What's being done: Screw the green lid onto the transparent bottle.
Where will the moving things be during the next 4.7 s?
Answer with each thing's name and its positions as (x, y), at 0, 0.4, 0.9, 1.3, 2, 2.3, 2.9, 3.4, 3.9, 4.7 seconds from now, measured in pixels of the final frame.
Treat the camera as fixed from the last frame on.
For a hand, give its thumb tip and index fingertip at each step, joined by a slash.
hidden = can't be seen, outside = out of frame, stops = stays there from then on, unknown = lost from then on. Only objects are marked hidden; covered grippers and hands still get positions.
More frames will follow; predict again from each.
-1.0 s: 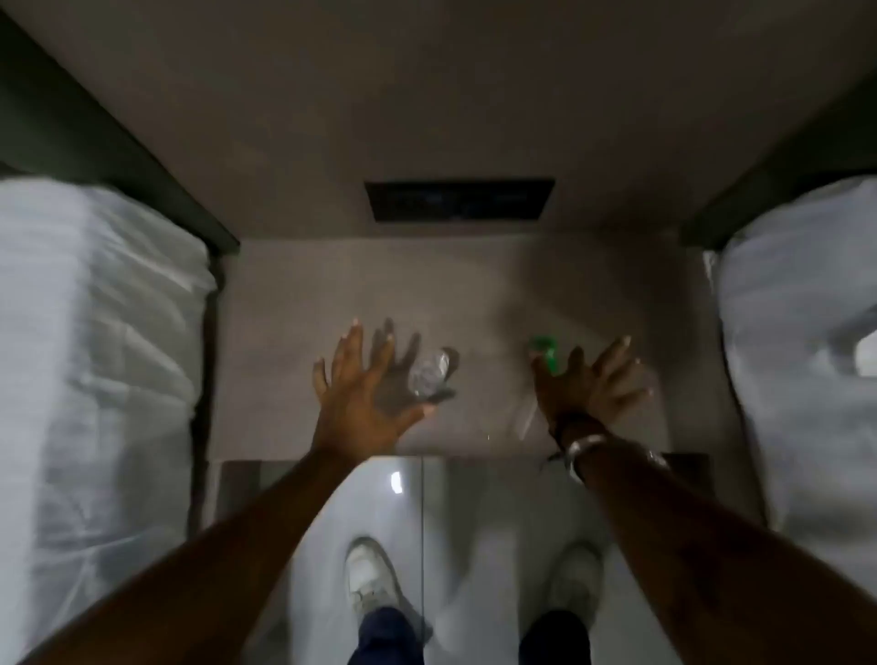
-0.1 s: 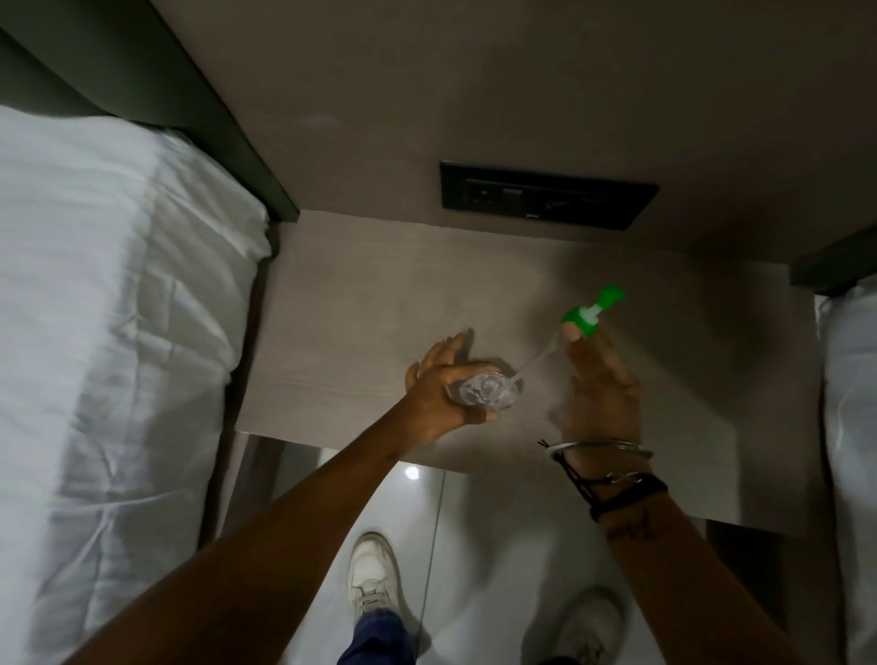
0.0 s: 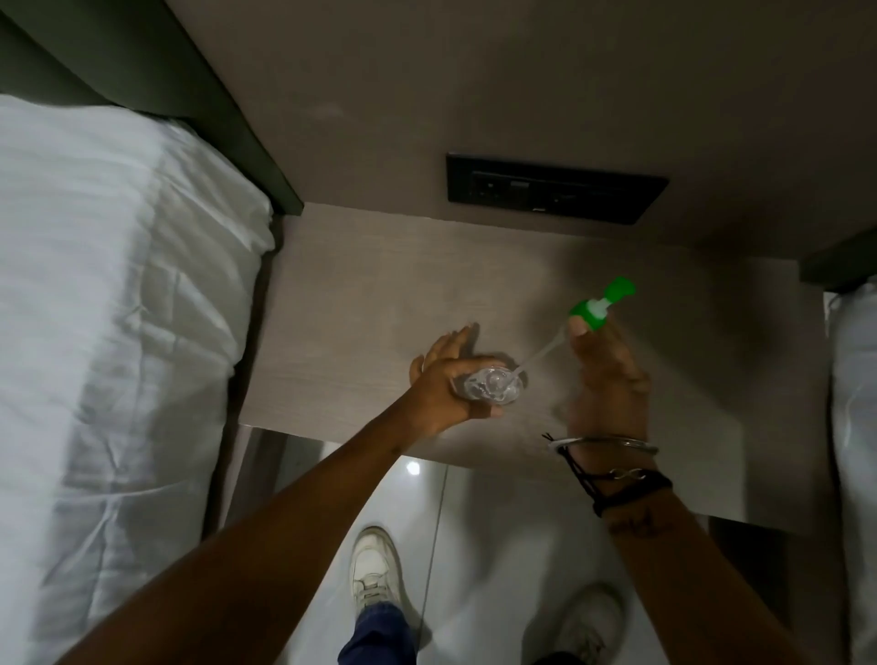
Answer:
small transparent bottle: (492, 385) (473, 391) (471, 392) (473, 392) (470, 392) (471, 390) (472, 389) (476, 392) stops
green pump lid with tube: (596, 308) (503, 367) (493, 377) (499, 377) (504, 381) (501, 380) (495, 383) (500, 379) (507, 381) (509, 380)
right hand: (569, 328)/(579, 306) (489, 387)/(506, 351) (486, 395)/(491, 371) (487, 400)/(494, 369) (482, 402)/(501, 349) (471, 401)/(498, 348) (467, 406)/(496, 351) (489, 403)/(500, 373) (467, 405)/(502, 358) (489, 411)/(521, 354)

